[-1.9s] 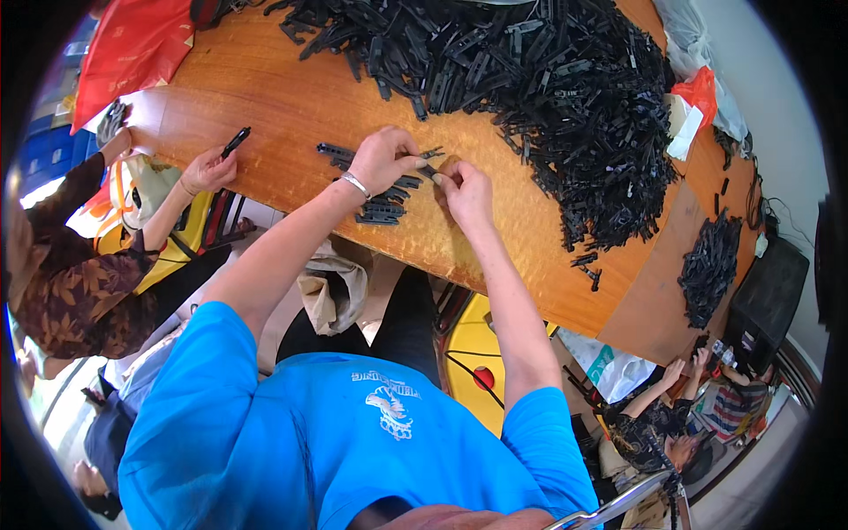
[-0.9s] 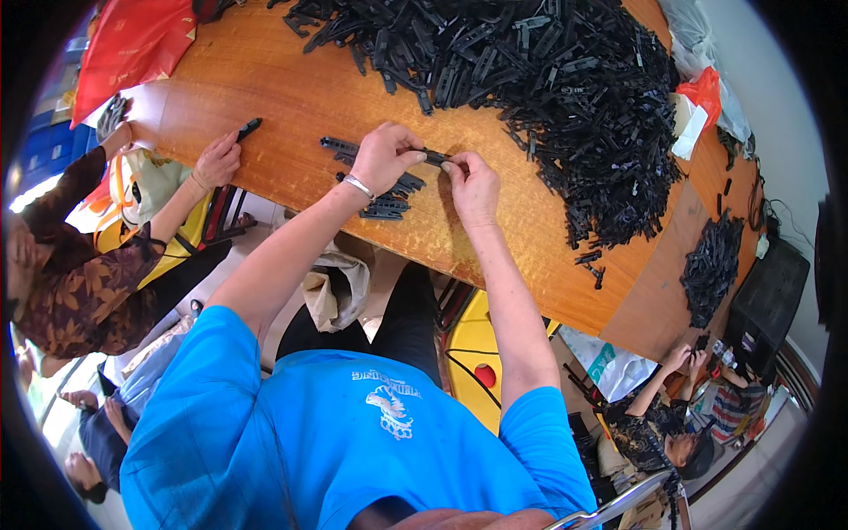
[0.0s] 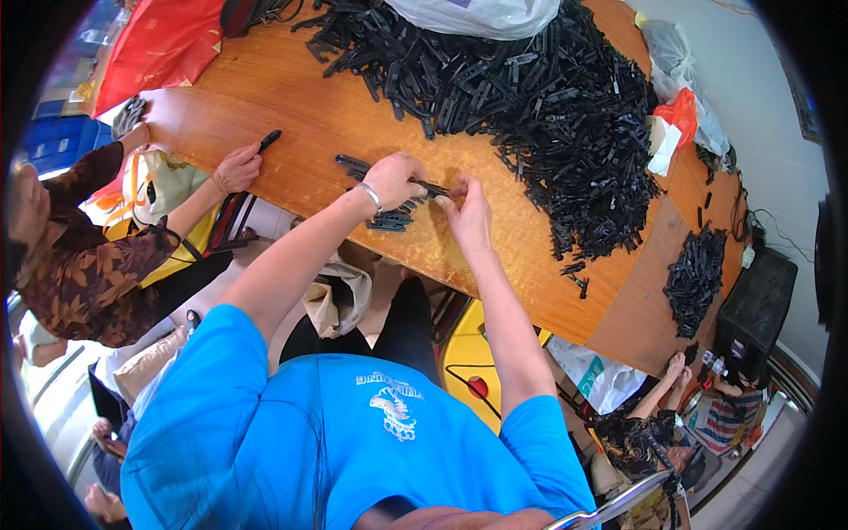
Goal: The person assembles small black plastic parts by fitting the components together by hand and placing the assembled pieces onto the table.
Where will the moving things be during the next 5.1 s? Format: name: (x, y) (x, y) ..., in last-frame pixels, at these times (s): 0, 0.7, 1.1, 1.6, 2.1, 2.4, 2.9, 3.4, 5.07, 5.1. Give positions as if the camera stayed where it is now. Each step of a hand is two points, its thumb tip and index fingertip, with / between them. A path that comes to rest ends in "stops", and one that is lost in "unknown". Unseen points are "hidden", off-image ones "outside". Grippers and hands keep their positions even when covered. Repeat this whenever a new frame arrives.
long black plastic shell: hidden hidden hidden (423, 150) (440, 190) (442, 188) (439, 189) (436, 196) hidden hidden
small black plastic clip: hidden (505, 159) (479, 170) (441, 181) (446, 191) (444, 190) (441, 191) (440, 199) hidden hidden
left hand: (419, 191)/(417, 178) (357, 183)/(368, 172) (402, 115)/(412, 104) (432, 155)/(420, 150) (436, 182)/(431, 176) (436, 180)/(431, 172) (433, 181)/(425, 172) (423, 199)/(421, 189) (397, 138)/(404, 133) (398, 137)/(404, 133)
right hand: (445, 190)/(455, 187) (501, 165)/(508, 163) (481, 171)/(482, 163) (439, 182)/(451, 171) (448, 199)/(448, 201) (445, 193)/(451, 196) (445, 192)/(448, 204) (436, 206)/(440, 201) (445, 183)/(447, 180) (445, 183)/(448, 180)

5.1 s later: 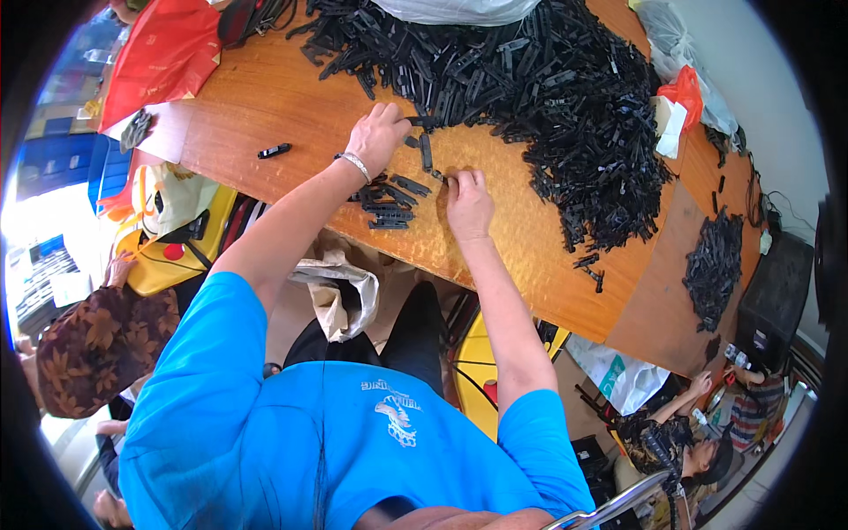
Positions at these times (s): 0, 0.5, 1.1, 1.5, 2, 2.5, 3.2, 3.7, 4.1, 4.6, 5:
long black plastic shell: (425, 151) (434, 191) (438, 189) (441, 184) (445, 188) (442, 191) (442, 191) (440, 204) (391, 238) hidden hidden
small black plastic clip: (439, 176) (443, 179) (442, 181) (443, 182) (447, 189) (444, 192) (444, 192) (443, 207) (394, 241) hidden hidden
long black plastic shell: (423, 122) (406, 119) stops
left hand: (398, 135)/(404, 131) (431, 172)/(430, 169) (427, 182)/(427, 173) (429, 179)/(425, 168) (433, 180)/(428, 174) (431, 187)/(426, 182) (431, 189)/(418, 177) (427, 204)/(422, 194) (382, 245)/(382, 230) (357, 173)/(358, 154) (291, 249)/(276, 235)
right hand: (448, 179)/(451, 176) (448, 202)/(454, 199) (449, 195)/(453, 195) (446, 191)/(455, 193) (451, 191)/(455, 195) (447, 195)/(453, 197) (450, 191)/(460, 190) (441, 207)/(450, 206) (399, 249)/(408, 241) (395, 228)/(423, 181) (369, 292)/(379, 268)

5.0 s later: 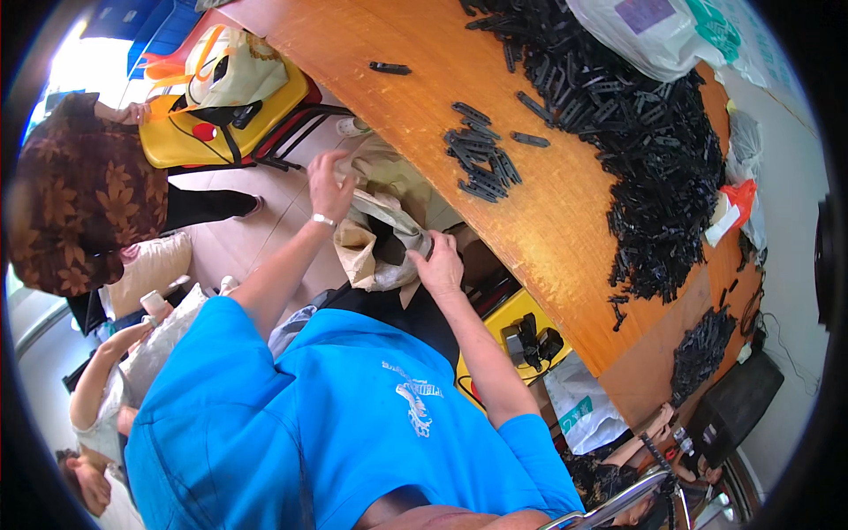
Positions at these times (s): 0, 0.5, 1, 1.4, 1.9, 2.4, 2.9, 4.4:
beige woven sack: (380, 236) (390, 221) (399, 192) (388, 199) (387, 205) (390, 215) (389, 209) (390, 221)
bunch of black plastic pieces: (481, 155) (481, 155) (481, 155) (481, 155) (481, 155) (481, 155) (481, 155) (453, 182)
left hand: (349, 174)/(340, 152) (361, 242)/(349, 226) (351, 177)/(353, 173) (331, 196)/(333, 192) (356, 186)/(365, 174) (396, 141)/(408, 143) (399, 184)/(403, 180) (447, 165)/(460, 143)
right hand: (412, 249)/(431, 230) (433, 223)/(437, 213) (483, 215)/(483, 213) (482, 218)/(488, 218) (480, 218)/(485, 218) (469, 217)/(475, 219) (471, 242)/(467, 243) (462, 208)/(478, 166)

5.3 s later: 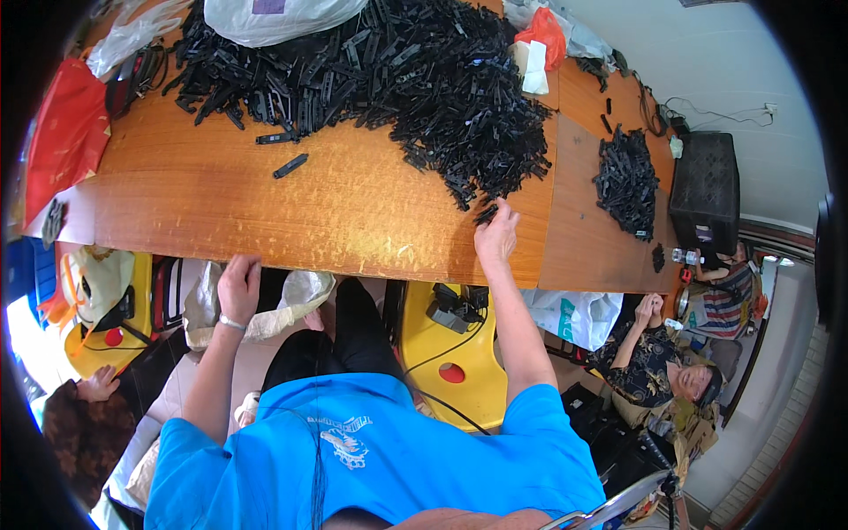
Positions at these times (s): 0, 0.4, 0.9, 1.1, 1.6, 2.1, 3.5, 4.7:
long black plastic shell: (290, 166) (290, 166) (295, 178) (297, 176) (287, 180) (284, 197) (292, 202) (278, 224)
small black plastic clip: hidden hidden (355, 183) (340, 172) (315, 177) (287, 189) (294, 201) (281, 224)
left hand: (254, 268)/(255, 258) (289, 184)/(284, 162) (284, 193)/(283, 182) (294, 188)/(291, 175) (283, 191)/(279, 185) (278, 208)/(275, 204) (287, 203)/(278, 198) (274, 151)/(271, 137)
right hand: (485, 221)/(499, 198) (419, 189)/(438, 168) (370, 189)/(373, 183) (352, 179)/(359, 175) (331, 183)/(334, 179) (307, 195)/(310, 184) (309, 205)/(322, 204) (322, 190)/(328, 183)

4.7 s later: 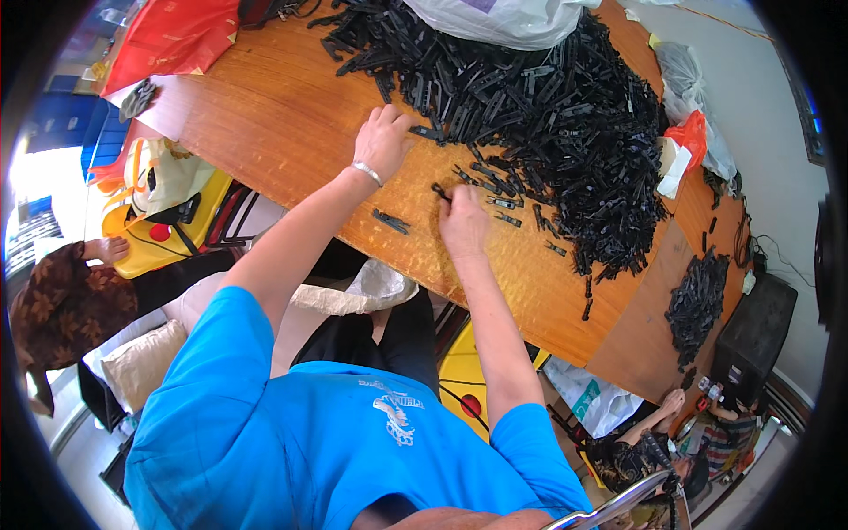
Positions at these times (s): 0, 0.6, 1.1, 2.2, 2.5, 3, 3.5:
long black plastic shell: (427, 132) (411, 197) (427, 186) (427, 191) (424, 191) (424, 180) (419, 190)
small black plastic clip: (441, 192) (428, 180) (426, 180) (428, 187) (427, 180) (427, 184) (423, 195)
left hand: (409, 139)/(411, 124) (417, 185)/(412, 187) (413, 183)/(408, 174) (415, 191)/(410, 185) (413, 193)/(410, 187) (413, 183)/(405, 178) (410, 192)/(403, 181)

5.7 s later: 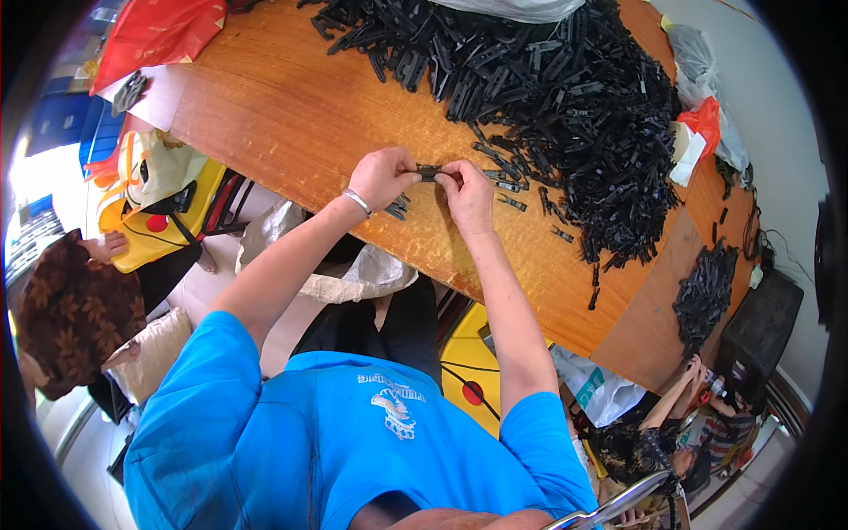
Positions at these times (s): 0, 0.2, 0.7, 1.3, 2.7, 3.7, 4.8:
long black plastic shell: hidden hidden hidden hidden (406, 72) (421, 152) (416, 167)
left hand: (413, 178)/(407, 169) (418, 173)/(408, 165) (416, 171)/(402, 159) (400, 176)/(404, 163) (413, 80)/(395, 77) (419, 159)/(413, 159) (406, 162)/(402, 152)
right hand: (438, 175)/(446, 172) (439, 172)/(448, 168) (435, 172)/(444, 177) (422, 191)/(428, 188) (428, 168)/(433, 157) (427, 171)/(433, 161) (420, 171)/(435, 175)

